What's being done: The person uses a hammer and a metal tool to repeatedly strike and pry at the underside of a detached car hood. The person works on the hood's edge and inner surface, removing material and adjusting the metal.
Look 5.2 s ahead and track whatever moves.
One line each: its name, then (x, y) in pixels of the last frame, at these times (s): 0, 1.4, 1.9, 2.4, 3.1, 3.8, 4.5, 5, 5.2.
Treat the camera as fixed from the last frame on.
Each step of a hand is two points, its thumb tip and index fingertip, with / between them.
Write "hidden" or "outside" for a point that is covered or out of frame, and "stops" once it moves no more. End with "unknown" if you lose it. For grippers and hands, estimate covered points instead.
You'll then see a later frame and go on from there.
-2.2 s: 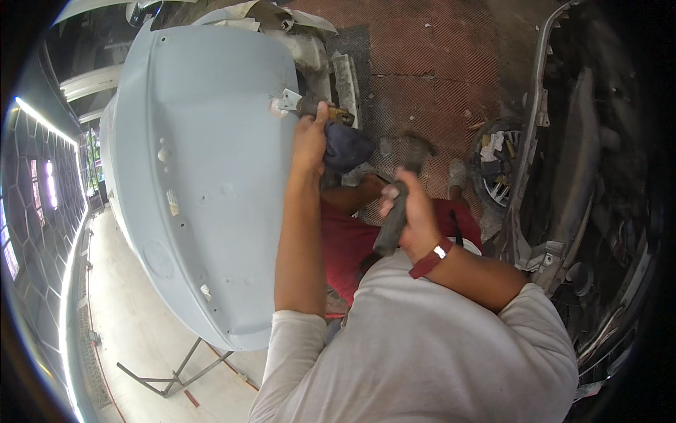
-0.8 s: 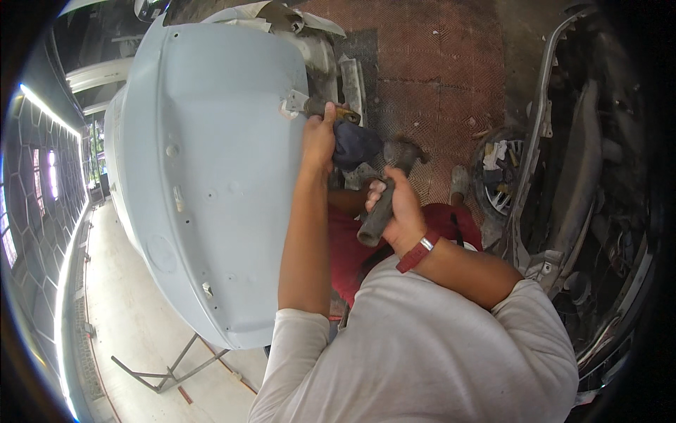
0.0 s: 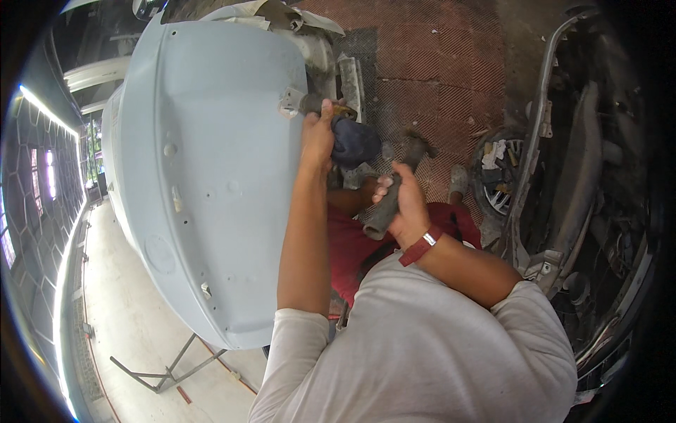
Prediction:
hammer with dark handle: (393, 190) (417, 183) (414, 180) (411, 180) (411, 181) (408, 171) (386, 201) (377, 208) (375, 205)
metal scraper with yellow and black handle: (317, 106) (319, 115) (328, 104) (318, 112) (294, 128) stops
dark blue cloth: (355, 143) (366, 151) (366, 146) (357, 150) (326, 178) (306, 180) (294, 186) stops
left hand: (324, 97)/(341, 106) (330, 110)/(346, 121) (337, 99)/(351, 110) (326, 110)/(338, 120) (301, 132)/(307, 147) (299, 136)/(299, 143) stops
right hand: (390, 159)/(386, 168) (411, 158)/(410, 168) (409, 155)/(408, 165) (406, 157)/(406, 168) (404, 158)/(406, 169) (395, 165)/(401, 170) (393, 204)/(389, 187) (395, 207)/(394, 196) (397, 200)/(393, 187)

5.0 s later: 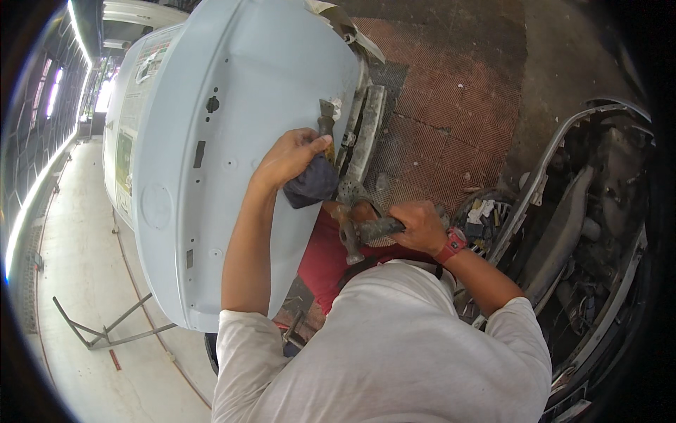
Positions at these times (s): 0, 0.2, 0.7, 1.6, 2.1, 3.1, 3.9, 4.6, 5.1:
hammer with dark handle: (378, 226) (377, 223) (373, 218) (372, 189) (372, 211) (393, 202) (410, 209) (444, 205) (434, 204)
metal scraper with yellow and black handle: (326, 127) (327, 126) (326, 127) (328, 124) (329, 120) (340, 109) (360, 94) (348, 114) (356, 127)
dark blue cloth: (312, 183) (313, 181) (302, 179) (304, 175) (310, 171) (345, 156) (397, 125) (374, 165) (364, 184)
left hand: (329, 140)/(321, 149) (330, 138)/(321, 148) (336, 138)/(324, 146) (332, 137)/(322, 146) (334, 132)/(323, 140) (351, 115)/(344, 128) (384, 93)/(370, 106) (357, 120)/(349, 122) (362, 135)/(349, 133)
right hand: (394, 229)/(397, 220) (396, 224)/(398, 211) (388, 214)/(389, 200) (383, 195)/(384, 189) (381, 204)/(384, 196) (396, 212)/(402, 202) (411, 223)/(418, 211) (440, 218)/(448, 214) (431, 217)/(439, 215)

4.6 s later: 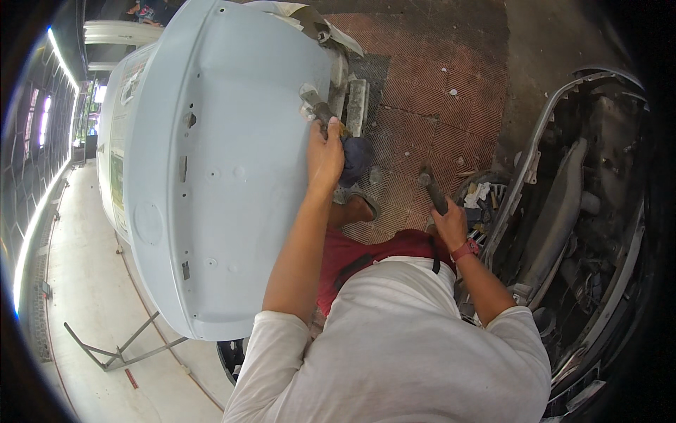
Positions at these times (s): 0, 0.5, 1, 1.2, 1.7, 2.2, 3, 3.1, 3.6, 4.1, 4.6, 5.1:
hammer with dark handle: (435, 192) (425, 192) (411, 182) (405, 179) (410, 170) (420, 146) (409, 153) (400, 150) (402, 147) (403, 141) (398, 139) (389, 139)
metal scraper with yellow and black handle: (324, 112) (334, 124) (319, 115) (326, 106) (334, 94) (334, 91) (333, 92) (331, 93) (330, 90) (329, 89) (327, 86) (311, 81)
dark blue cloth: (356, 160) (349, 180) (344, 161) (358, 149) (377, 124) (374, 122) (376, 122) (371, 118) (373, 117) (369, 114) (364, 112) (352, 110)
left hand: (333, 117)/(327, 120) (339, 132)/(328, 131) (328, 118)/(324, 121) (335, 108)/(335, 111) (344, 89)/(348, 93) (342, 89)/(344, 90) (340, 90)/(341, 90) (340, 90)/(342, 90) (338, 88)/(340, 87) (336, 86)/(336, 84) (334, 86)/(336, 87) (319, 81)/(324, 82)
right hand: (432, 206)/(440, 201) (423, 206)/(431, 203) (401, 196)/(410, 188) (390, 179)/(394, 177) (405, 148)/(403, 157) (414, 121)/(412, 130) (400, 126)/(401, 137) (396, 128)/(398, 138) (391, 126)/(394, 135) (393, 122)/(395, 130) (389, 120)/(390, 128) (378, 129)/(381, 136)

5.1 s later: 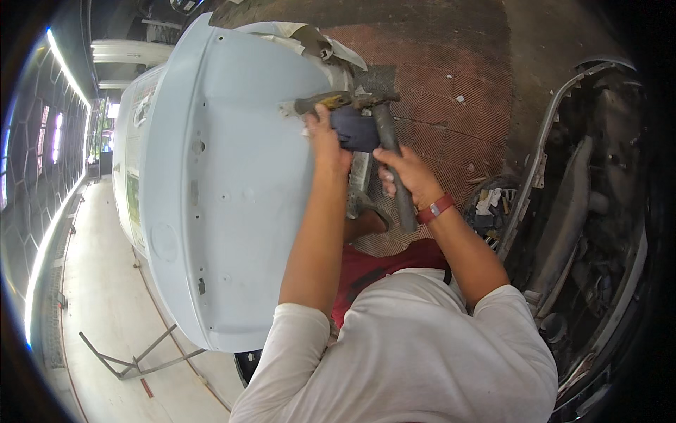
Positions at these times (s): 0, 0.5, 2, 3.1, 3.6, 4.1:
hammer with dark handle: (392, 157) (426, 171) (424, 149) (421, 160) (406, 177) (415, 183)
metal scraper with yellow and black handle: (313, 104) (343, 122) (332, 105) (334, 116) (331, 119) (334, 113)
dark blue cloth: (355, 129) (382, 154) (379, 133) (377, 147) (371, 152) (377, 147)
left hand: (321, 104)/(326, 103) (347, 120)/(352, 120) (340, 101)/(341, 100) (342, 115)/(347, 115) (338, 118)/(345, 118) (340, 113)/(348, 112)
right hand: (380, 147)/(384, 154) (415, 151)/(418, 161) (415, 128)/(414, 135) (410, 142)/(414, 152) (393, 159)/(395, 166) (404, 163)/(407, 170)

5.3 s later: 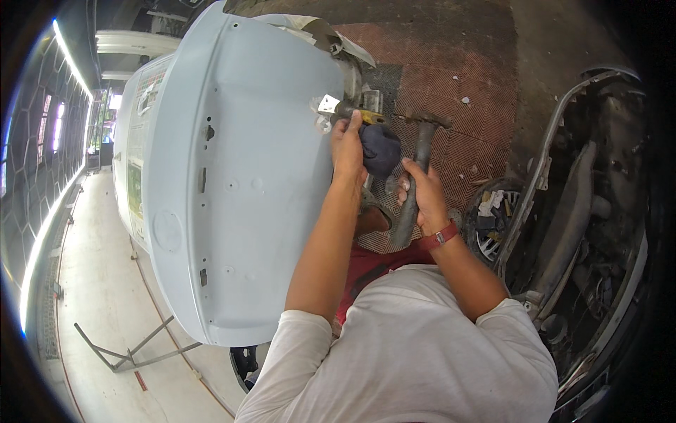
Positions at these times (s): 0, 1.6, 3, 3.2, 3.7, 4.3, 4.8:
hammer with dark handle: (414, 180) (392, 225) (398, 213) (391, 213) (376, 217) (418, 210) (438, 204)
metal scraper with yellow and black handle: (348, 111) (334, 120) (328, 124) (332, 118) (329, 115) (346, 134) (316, 115)
dark blue cloth: (379, 150) (362, 160) (347, 170) (356, 160) (350, 155) (350, 187) (304, 169)
left hand: (356, 111)/(363, 119) (345, 124)/(338, 135) (337, 129)/(328, 139) (340, 122)/(336, 131) (338, 118)/(330, 130) (349, 140)/(338, 143) (316, 121)/(304, 132)
right hand: (405, 159)/(410, 166) (394, 196)/(391, 205) (393, 189)/(391, 197) (390, 184)/(387, 193) (366, 190)/(367, 199) (410, 189)/(412, 199) (432, 180)/(435, 189)

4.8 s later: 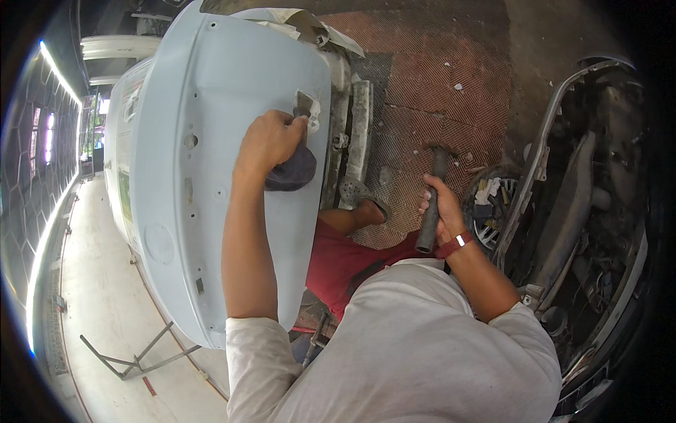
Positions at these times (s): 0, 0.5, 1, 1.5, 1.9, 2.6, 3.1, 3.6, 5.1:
hammer with dark handle: (434, 199) (416, 208) (434, 222) (436, 218) (440, 217) (433, 198) (432, 203) (433, 195) (306, 90)
metal scraper with yellow and black handle: (302, 112) (304, 99) (310, 120) (311, 102) (374, 164) (316, 132) (307, 133) (280, 114) (287, 105)
dark blue cloth: (293, 170) (290, 151) (305, 178) (298, 161) (376, 222) (327, 190) (323, 187) (300, 163) (312, 156)
left hand: (302, 119)/(290, 131) (303, 114)/(292, 114) (311, 135)/(295, 141) (317, 118)/(297, 118) (378, 172)/(368, 173) (322, 157)/(315, 137) (313, 149)/(303, 128) (285, 116)/(268, 116) (305, 108)/(286, 104)
right hand: (427, 174)/(430, 183) (408, 184)/(411, 192) (427, 202)/(431, 210) (430, 197)/(434, 204) (434, 197)/(439, 204) (420, 184)/(426, 188) (419, 188)/(427, 192) (421, 180)/(429, 186) (340, 116)/(346, 82)

